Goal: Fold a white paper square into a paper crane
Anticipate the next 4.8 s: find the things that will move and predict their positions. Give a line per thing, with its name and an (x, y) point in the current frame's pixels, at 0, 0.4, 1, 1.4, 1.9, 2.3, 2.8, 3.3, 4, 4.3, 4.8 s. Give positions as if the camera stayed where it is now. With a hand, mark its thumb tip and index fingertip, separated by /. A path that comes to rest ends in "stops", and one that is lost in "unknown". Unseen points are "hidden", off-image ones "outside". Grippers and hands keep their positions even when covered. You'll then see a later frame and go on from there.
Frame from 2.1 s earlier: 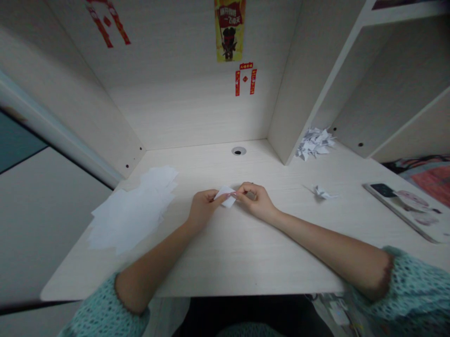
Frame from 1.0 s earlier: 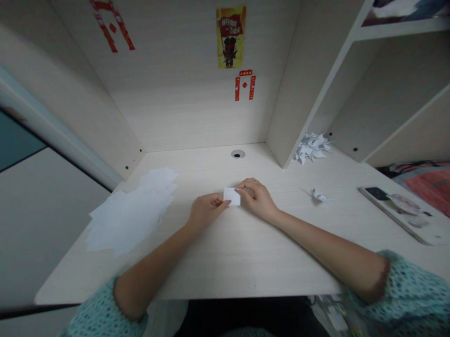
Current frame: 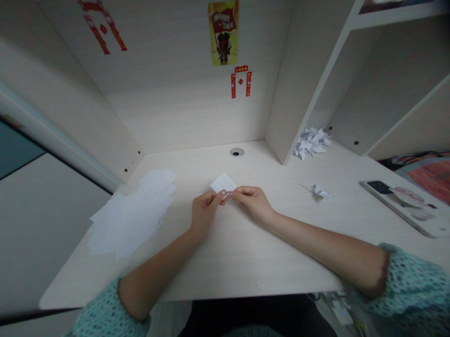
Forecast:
folded white paper square: (224, 184) (222, 184) (223, 186) (230, 190) (236, 200) (237, 201) (238, 201) (232, 195) (230, 188) (227, 183) (227, 190)
left hand: (225, 192)/(228, 200) (225, 192)/(228, 199) (225, 193)/(225, 200) (223, 192)/(225, 196) (229, 200)/(230, 202) (230, 200)/(231, 202) (231, 199)/(231, 202) (225, 194)/(225, 201) (225, 185)/(226, 191) (225, 179)/(224, 184) (225, 183)/(225, 187)
right hand: (230, 194)/(229, 197) (234, 189)/(234, 190) (236, 186)/(234, 183) (228, 201)/(231, 204) (231, 197)/(229, 199) (232, 195)/(232, 197) (233, 194)/(233, 194) (250, 173)/(248, 174) (234, 186)/(233, 193) (232, 181)/(231, 187) (228, 192)/(227, 182)

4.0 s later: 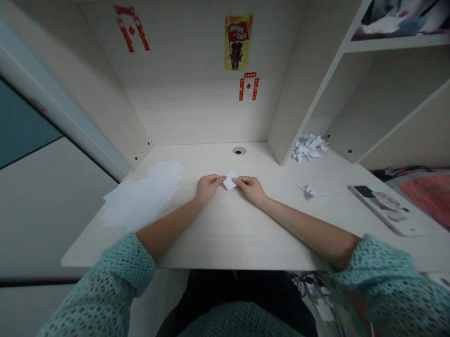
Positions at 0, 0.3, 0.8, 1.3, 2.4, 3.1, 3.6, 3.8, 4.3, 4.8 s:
folded white paper square: (230, 181) (228, 176) (227, 182) (228, 170) (228, 172) stops
left hand: (226, 178)/(226, 183) (226, 172)/(225, 177) (226, 176)/(225, 179) (228, 177)/(227, 167) (225, 178)/(226, 171) (229, 177)/(230, 174) (230, 179)/(229, 176) (230, 179)/(230, 176) (226, 176)/(224, 174) (229, 177)/(225, 178)
right hand: (234, 179)/(232, 186) (233, 175)/(231, 181) (228, 184)/(228, 175) (233, 176)/(231, 167) (232, 180)/(229, 171) (236, 173)/(234, 178) (237, 172)/(237, 177) (237, 170)/(237, 179) (233, 176)/(231, 174) (235, 173)/(234, 176)

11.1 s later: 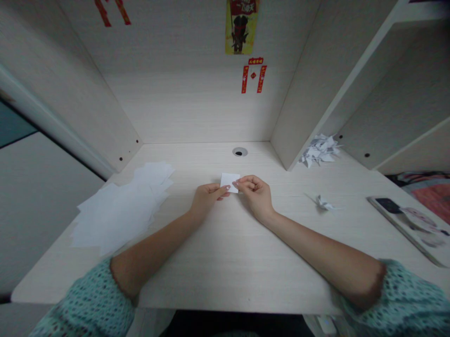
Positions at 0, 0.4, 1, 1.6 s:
right hand: (236, 184)/(239, 183) (239, 182)/(248, 185) (235, 186)/(248, 183) (242, 180)/(247, 176)

